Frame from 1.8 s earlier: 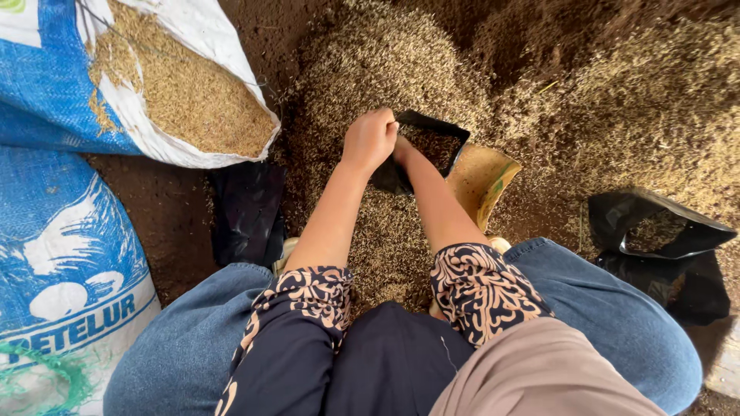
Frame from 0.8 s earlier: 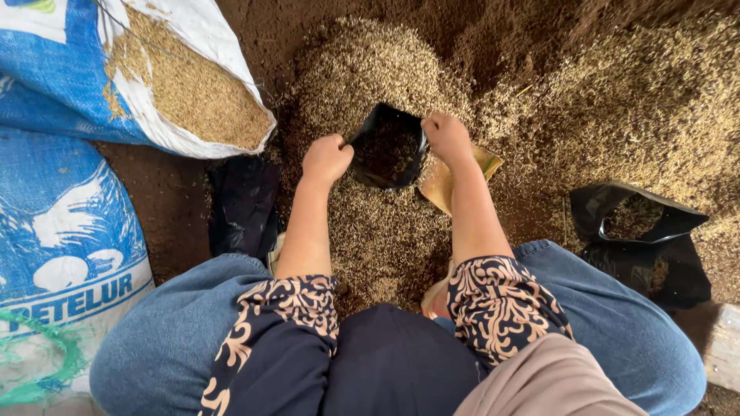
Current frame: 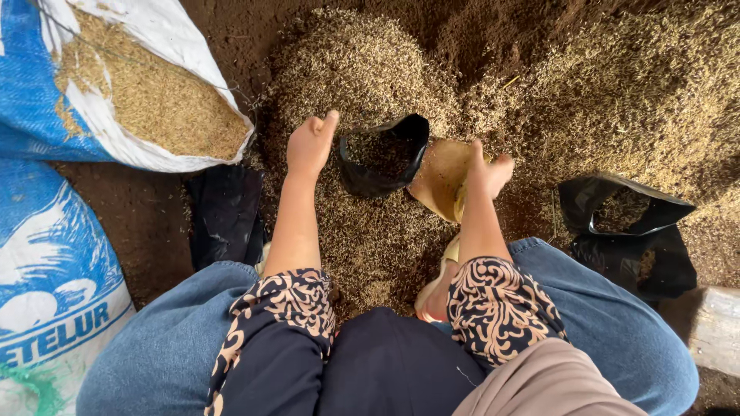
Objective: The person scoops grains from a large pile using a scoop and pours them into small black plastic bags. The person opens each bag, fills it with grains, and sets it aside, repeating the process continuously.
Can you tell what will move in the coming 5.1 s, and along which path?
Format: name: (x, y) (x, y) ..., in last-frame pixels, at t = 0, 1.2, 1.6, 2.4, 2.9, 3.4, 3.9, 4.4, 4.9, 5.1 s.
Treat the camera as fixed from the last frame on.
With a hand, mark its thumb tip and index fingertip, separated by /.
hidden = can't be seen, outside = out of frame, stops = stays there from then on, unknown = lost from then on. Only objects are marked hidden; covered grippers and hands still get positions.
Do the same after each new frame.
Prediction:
black plastic bag: (383, 156) (383, 156) (383, 156) (383, 153) (388, 149) (373, 152) (376, 157) (423, 154) (658, 140) (691, 157)
yellow plastic scoop: (445, 179) (434, 93) (488, 73) (438, 97) (469, 75) (424, 92) stops
left hand: (333, 114)/(321, 141) (404, 74)/(406, 71) (383, 138)/(385, 103) (367, 101)/(368, 97) (375, 115)/(373, 115) (347, 164)/(336, 169) (340, 156)/(328, 167) (389, 158)/(379, 169) (611, 142)/(591, 152) (637, 162)/(625, 172)
right hand: (473, 142)/(502, 154) (449, 99)/(448, 100) (499, 68)/(502, 78) (452, 90)/(486, 54) (471, 90)/(486, 96) (393, 139)/(409, 134) (404, 137)/(431, 124) (469, 144)/(468, 149) (715, 144)/(729, 141) outside

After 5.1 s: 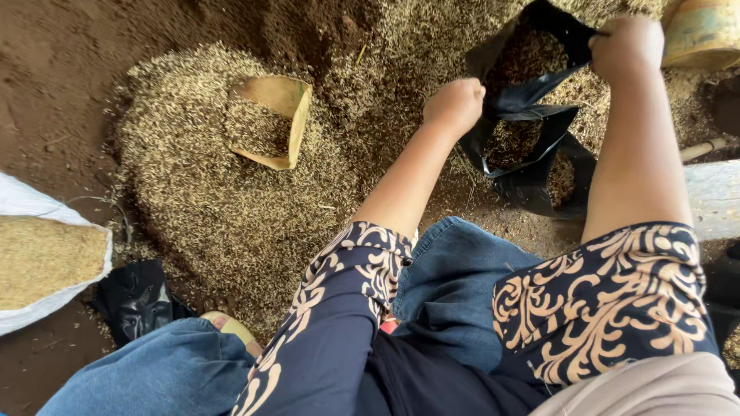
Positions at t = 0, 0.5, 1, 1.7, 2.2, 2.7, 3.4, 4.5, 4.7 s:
black plastic bag: (532, 58) (526, 60) (494, 64) stops
black plastic bag: (135, 300) (135, 300) (135, 300) (130, 296) (185, 239) (172, 200) (209, 199) (192, 191) (199, 199)
left hand: (479, 89)/(478, 101) (419, 145)/(414, 147) (262, 217)/(262, 214) (162, 305)/(159, 303) (205, 229)/(210, 225) (217, 198)/(222, 193) (192, 206)/(197, 205) (212, 200)/(216, 205) (197, 203)/(213, 195)
right hand: (590, 43)/(599, 47) (580, 22)/outside (260, 131)/(254, 134) (208, 255)/(207, 248) (200, 193)/(210, 199) (228, 176)/(213, 177) (246, 164)/(246, 174) (239, 183)/(256, 180) (241, 184)/(247, 190)

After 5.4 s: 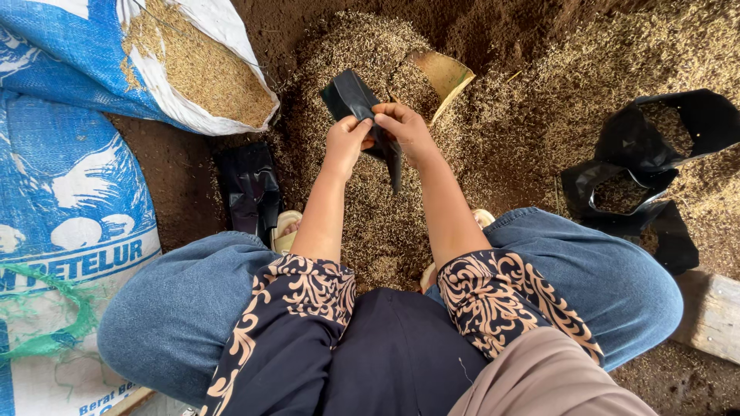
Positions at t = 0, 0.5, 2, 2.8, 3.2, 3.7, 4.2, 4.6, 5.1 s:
black plastic bag: (362, 116) (349, 106) (371, 93) (366, 126) (363, 125) (391, 136) (392, 146) (364, 134) (368, 143)
left hand: (371, 119)/(375, 123) (363, 113)/(366, 111) (355, 135)/(348, 130) (345, 107)/(343, 122) (338, 103)/(332, 117) (362, 132)/(352, 140) (387, 149)/(366, 99) (348, 135)/(353, 133) (355, 147)/(350, 142)
right hand: (378, 114)/(373, 108) (373, 116)/(373, 113) (391, 130)/(398, 136) (392, 133)/(385, 123) (396, 145)/(390, 124) (428, 123)/(425, 111) (405, 120)/(399, 107) (384, 138)/(423, 120) (383, 140)/(391, 133)

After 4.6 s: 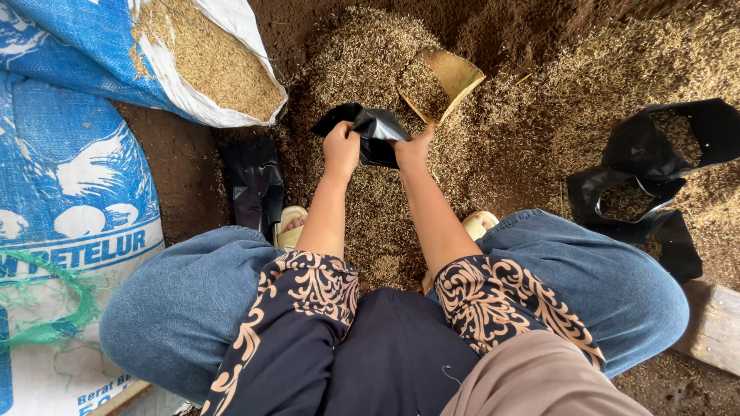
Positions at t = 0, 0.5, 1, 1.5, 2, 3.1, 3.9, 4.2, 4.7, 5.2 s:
yellow plastic scoop: (444, 86) (444, 86) (444, 86) (444, 86) (444, 86) (449, 74) (442, 84) (439, 82) (458, 74) (427, 86)
black plastic bag: (370, 132) (374, 141) (380, 143) (388, 144) (374, 147) (386, 129) (386, 129) (386, 129) (386, 129) (386, 140)
left hand: (354, 132)/(359, 130) (361, 145)/(355, 139) (334, 157)/(327, 132) (359, 154)/(350, 147) (338, 149)/(334, 141) (359, 98)/(348, 104) (370, 67)/(346, 73) (398, 57)/(390, 66) (377, 138)/(371, 104) (365, 104)/(362, 106)
right hand: (390, 136)/(430, 119) (389, 138)/(397, 131) (428, 145)/(431, 127) (403, 155)/(423, 132) (401, 132)/(399, 117) (470, 73)/(483, 65) (460, 109)/(478, 72) (445, 96)/(460, 75) (463, 81)/(474, 81) (447, 82)/(462, 77)

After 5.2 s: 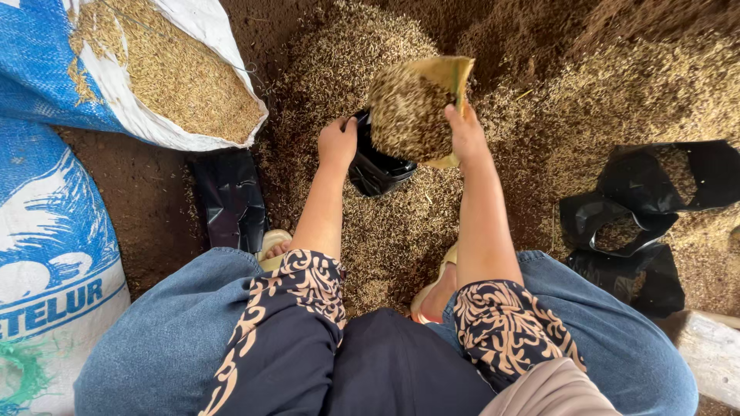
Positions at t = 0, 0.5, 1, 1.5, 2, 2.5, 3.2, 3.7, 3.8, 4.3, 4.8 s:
yellow plastic scoop: (425, 110) (388, 109) (459, 96) (457, 118) (434, 103) (435, 103) (419, 126) (403, 125) (395, 125) (457, 118) (454, 121)
black plastic bag: (377, 162) (369, 168) (372, 160) (381, 159) (381, 159) (381, 159) (372, 177) (369, 172) (365, 170) stops
left hand: (354, 118)/(350, 118) (343, 121)/(342, 117) (332, 125)/(340, 132) (339, 103)/(317, 95) (358, 93)/(346, 82) (384, 89)/(379, 84) (354, 119)/(351, 120) (356, 156)/(337, 128) (351, 150)/(333, 129) (341, 146)/(326, 141) (342, 151)/(343, 158)
right hand: (447, 105)/(463, 98) (388, 134)/(422, 85) (466, 104)/(506, 67) (462, 128)/(486, 112) (436, 107)/(455, 98) (446, 105)/(459, 104) (439, 122)/(457, 109) (405, 133)/(441, 99) (398, 135)/(434, 98) (455, 127)/(488, 132) (411, 137)/(411, 141)

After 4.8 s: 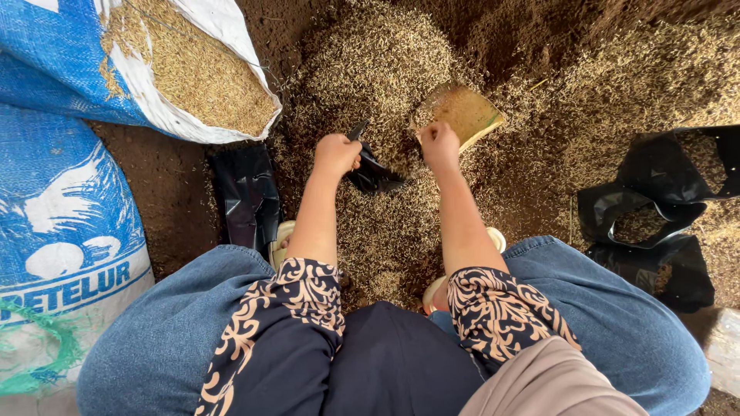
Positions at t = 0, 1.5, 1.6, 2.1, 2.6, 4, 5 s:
black plastic bag: (372, 164) (396, 146) (394, 142) (390, 141) (395, 143) (396, 143) (395, 153)
left hand: (355, 146)/(356, 153) (362, 152)/(357, 136) (351, 137)/(351, 129) (361, 133)/(341, 116) (366, 173)/(372, 176) (381, 162)/(356, 143) (371, 146)/(353, 130)
right hand: (423, 131)/(423, 135) (430, 143)/(431, 122) (440, 134)/(435, 120) (429, 120)/(434, 116) (424, 174)/(417, 169) (422, 126)/(455, 129) (425, 120)/(445, 119)

